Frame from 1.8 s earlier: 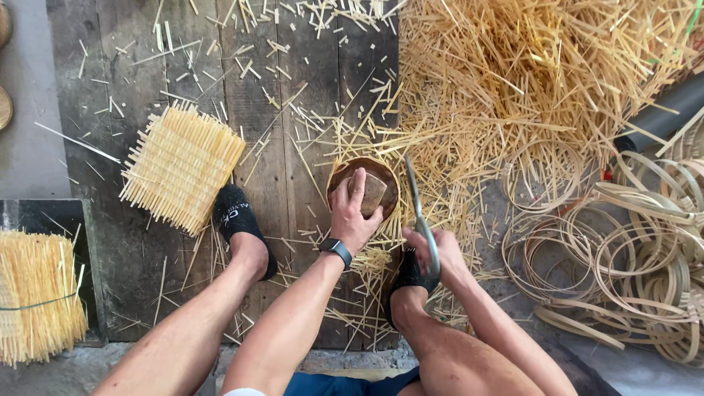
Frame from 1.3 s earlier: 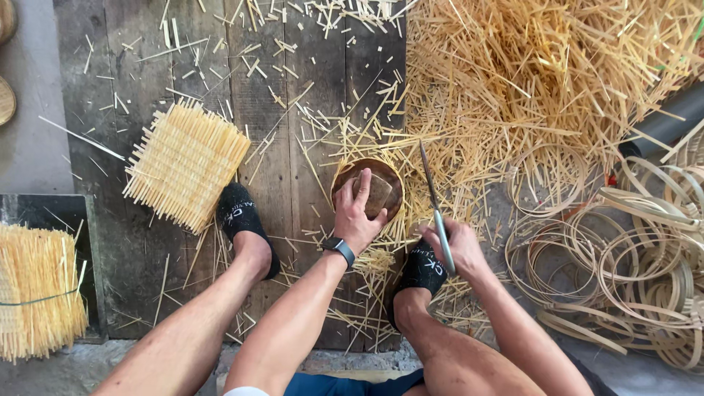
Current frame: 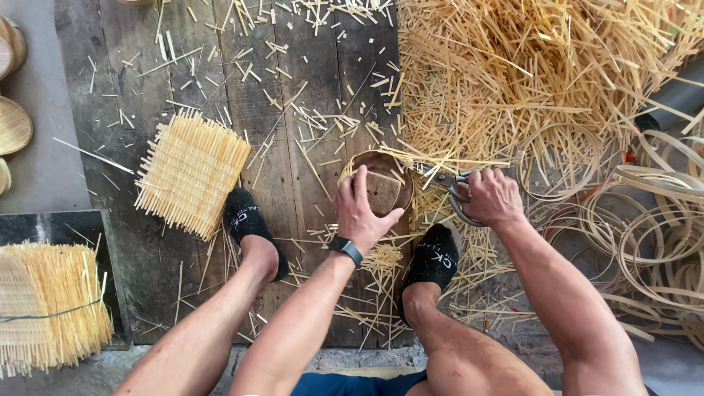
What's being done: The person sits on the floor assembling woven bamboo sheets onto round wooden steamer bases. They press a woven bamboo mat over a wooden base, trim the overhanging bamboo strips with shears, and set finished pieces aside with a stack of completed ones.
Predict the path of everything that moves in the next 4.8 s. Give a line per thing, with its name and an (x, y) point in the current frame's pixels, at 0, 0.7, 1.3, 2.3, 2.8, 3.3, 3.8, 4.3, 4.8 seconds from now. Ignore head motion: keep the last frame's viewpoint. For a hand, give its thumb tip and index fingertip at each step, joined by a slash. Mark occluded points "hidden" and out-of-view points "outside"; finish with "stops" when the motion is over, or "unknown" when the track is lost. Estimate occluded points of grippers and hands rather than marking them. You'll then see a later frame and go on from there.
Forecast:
large metal shears: (449, 184) (444, 182) (447, 180) (446, 196) (442, 190) (444, 185) (441, 191) (434, 186) (432, 188)
round dark wooden mold: (377, 185) (383, 193) (386, 192) (382, 197) (377, 197) (376, 195) (374, 196) stops
round woven bamboo tray: (377, 185) (383, 193) (386, 192) (382, 197) (377, 197) (376, 195) (374, 196) stops
left hand: (393, 213)/(366, 164) (391, 216)/(372, 170) (398, 214)/(368, 169) (387, 220)/(377, 172) (383, 220)/(379, 173) (395, 217)/(383, 175) (387, 223)/(390, 184) (384, 223)/(391, 184) (375, 228)/(392, 194)
right hand: (459, 192)/(477, 176) (462, 190)/(474, 173) (467, 184)/(479, 167) (454, 212)/(475, 190) (458, 202)/(470, 176) (460, 194)/(475, 180) (461, 201)/(469, 181) (455, 207)/(468, 179) (458, 206)/(469, 179)

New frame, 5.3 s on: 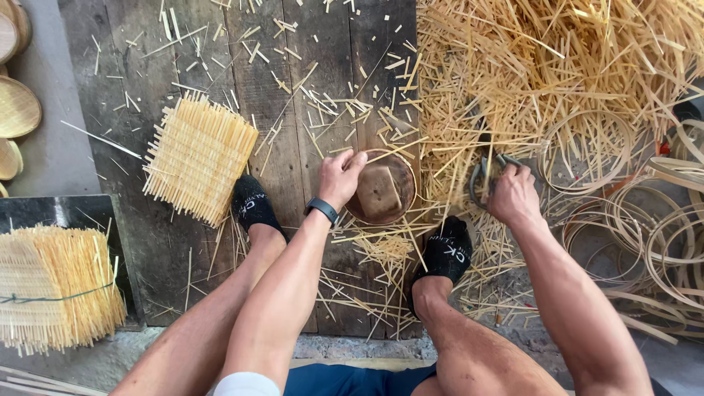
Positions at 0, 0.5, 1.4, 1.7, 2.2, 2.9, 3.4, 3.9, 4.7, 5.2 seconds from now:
round dark wooden mold: (381, 187) (393, 214) hidden hidden hidden hidden hidden hidden (429, 203) (424, 226)
round woven bamboo tray: (381, 187) (394, 194) (399, 214) (399, 219) (403, 212) (401, 202) (402, 209) (394, 202) (362, 194) (352, 186)
left hand: (367, 158)/(355, 151) (390, 201)/(392, 181) (376, 168)/(377, 188) (382, 167)/(379, 186) (371, 164)/(379, 186) (376, 166)/(378, 172) (399, 193)/(387, 173) (350, 174)/(360, 180) (322, 169)/(345, 171) (317, 168)/(340, 172)
right hand: (485, 186)/(505, 166) (413, 198)/(403, 170) (412, 170)/(409, 171) (402, 165)/(409, 179) (432, 165)/(433, 171) (404, 190)/(418, 170) (400, 207)/(421, 184) (403, 204)/(410, 178) (465, 202)/(453, 203) (450, 221)/(438, 219)

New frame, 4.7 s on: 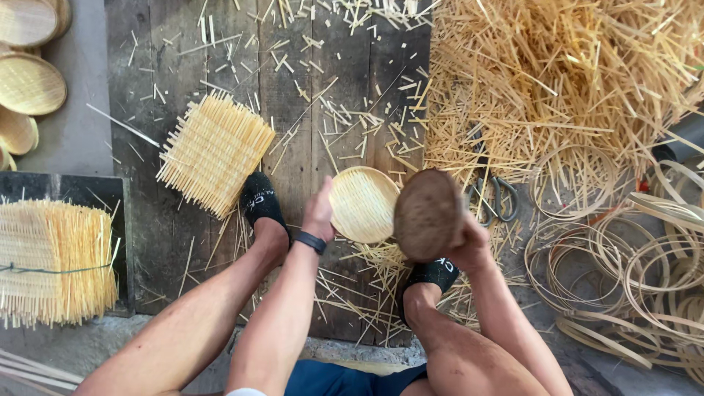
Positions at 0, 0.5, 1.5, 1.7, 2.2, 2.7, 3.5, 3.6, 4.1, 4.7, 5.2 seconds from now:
round dark wooden mold: (428, 215) (420, 240) (413, 222) (393, 204) (379, 199) (379, 199) hidden hidden hidden hidden hidden
square woven bamboo mat: (217, 153) (217, 153) (217, 153) (217, 153) (217, 149) (197, 96) (366, 196) (367, 196) (362, 195) (372, 199) (372, 199)
thin bamboo hoop: (574, 181) (574, 181) (574, 181) (574, 181) (574, 181) (574, 181) (574, 181) (574, 181) (571, 193) (574, 191) (655, 193)
left hand: (328, 177)/(349, 181) (323, 176)/(344, 182) (386, 188)/(400, 200) (370, 177)/(374, 179) (257, 176)/(233, 155) (233, 148)/(232, 132) (331, 201)/(328, 192) (328, 200)/(325, 192) (323, 195)/(293, 173) (308, 180)/(266, 152) (408, 182)/(403, 154)
right hand: (461, 218)/(450, 219) (445, 238)/(433, 236) (449, 210)/(424, 202) (427, 195)/(419, 184) (435, 216)/(426, 216) (443, 205)/(429, 204) (404, 200)/(407, 191) (400, 199)/(403, 189) (519, 226)/(541, 213) (518, 189)/(523, 182) (635, 188)/(656, 189)

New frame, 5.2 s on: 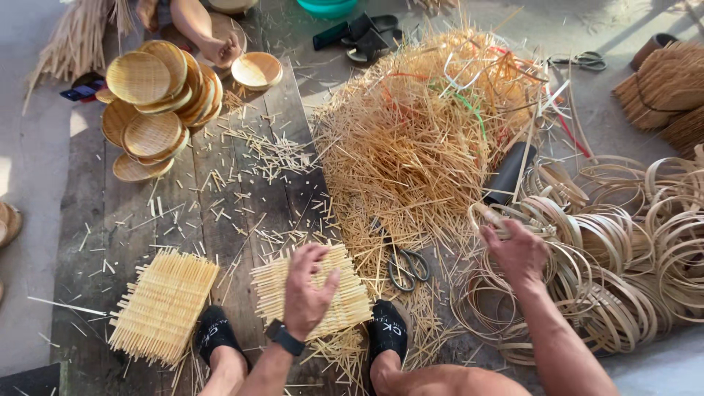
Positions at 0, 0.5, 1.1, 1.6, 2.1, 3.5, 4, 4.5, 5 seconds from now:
thin bamboo hoop: (492, 225) (440, 261) (361, 343) (298, 256) (318, 306) (313, 297) (315, 297) stops
left hand: (335, 270)/(324, 251) (383, 270)/(379, 245) (286, 248)/(306, 293) (243, 249)/(264, 250) (287, 256)/(280, 275) (288, 302)/(284, 301) (291, 301)/(285, 301) stops
right hand: (486, 228)/(500, 225) (456, 243)/(453, 232) (322, 295)/(316, 283) (360, 214)/(342, 231) (344, 249)/(352, 271) (348, 280)/(349, 272) (350, 279)/(351, 275) (351, 278)/(354, 272) (355, 280)/(357, 274)

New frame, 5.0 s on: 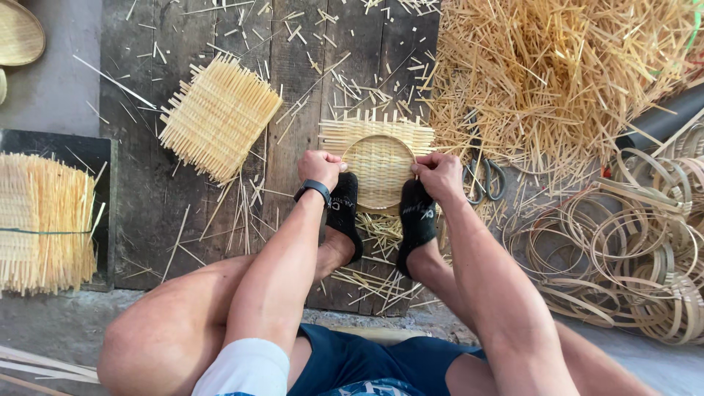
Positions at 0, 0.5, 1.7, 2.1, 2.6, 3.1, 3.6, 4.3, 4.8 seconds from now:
large metal shears: (481, 163) (481, 163) (481, 163) (481, 163) (476, 166) (478, 182) (443, 202) (443, 184) (449, 178)
round dark wooden mold: hidden hidden hidden hidden (380, 165) (373, 172) (380, 169) (389, 175) (387, 177)
square woven bamboo mat: (376, 163) (379, 154) (380, 175) (375, 170) (392, 171) (385, 168) (387, 165) (396, 170) (395, 170)
left hand: (345, 165)/(338, 161) (382, 140)/(381, 134) (378, 138)/(368, 149) (382, 125)/(372, 138) (356, 194)/(363, 187) (387, 184)/(376, 146) (389, 185)/(380, 147) (395, 193)/(390, 152) (382, 195)/(395, 159)
right hand: (415, 168)/(419, 162) (356, 213)/(362, 170) (406, 133)/(402, 146) (579, 171)/(586, 177) (467, 195)/(477, 187) (459, 211)/(460, 205) (420, 204)/(424, 216) (453, 197)/(466, 194) (456, 190)/(470, 181)

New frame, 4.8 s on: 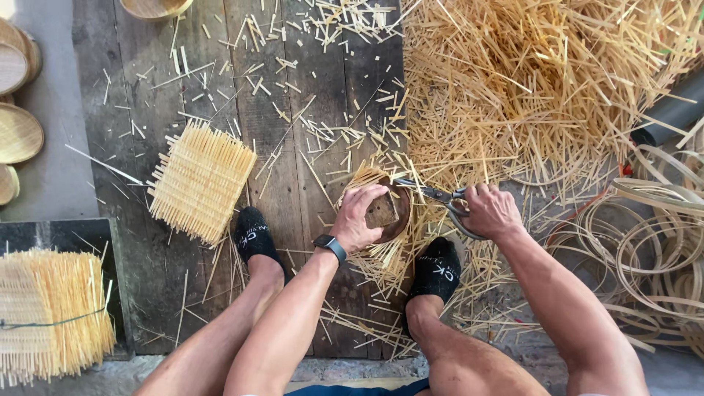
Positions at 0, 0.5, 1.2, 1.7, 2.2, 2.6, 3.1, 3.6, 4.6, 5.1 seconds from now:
large metal shears: (445, 200) (442, 198) (449, 204) (447, 202) (443, 202) (446, 205) (442, 203) (442, 200) (454, 185) (442, 199)
left hand: (378, 227)/(384, 190) (393, 222)/(364, 181) (391, 236)/(383, 193) (393, 231)/(379, 190) (381, 234)/(388, 196) (388, 235)/(385, 197) (389, 239)/(383, 199) (380, 235)/(384, 196) (380, 238)/(380, 188) (375, 237)/(381, 189)
right hand: (458, 207)/(473, 194) (449, 208)/(468, 192) (452, 208)/(468, 195) (458, 210)/(467, 190) (463, 191)/(465, 187) (459, 214)/(470, 201) (455, 207)/(465, 199) (455, 205)/(466, 191) (457, 203)/(479, 196) (460, 203)/(468, 202)

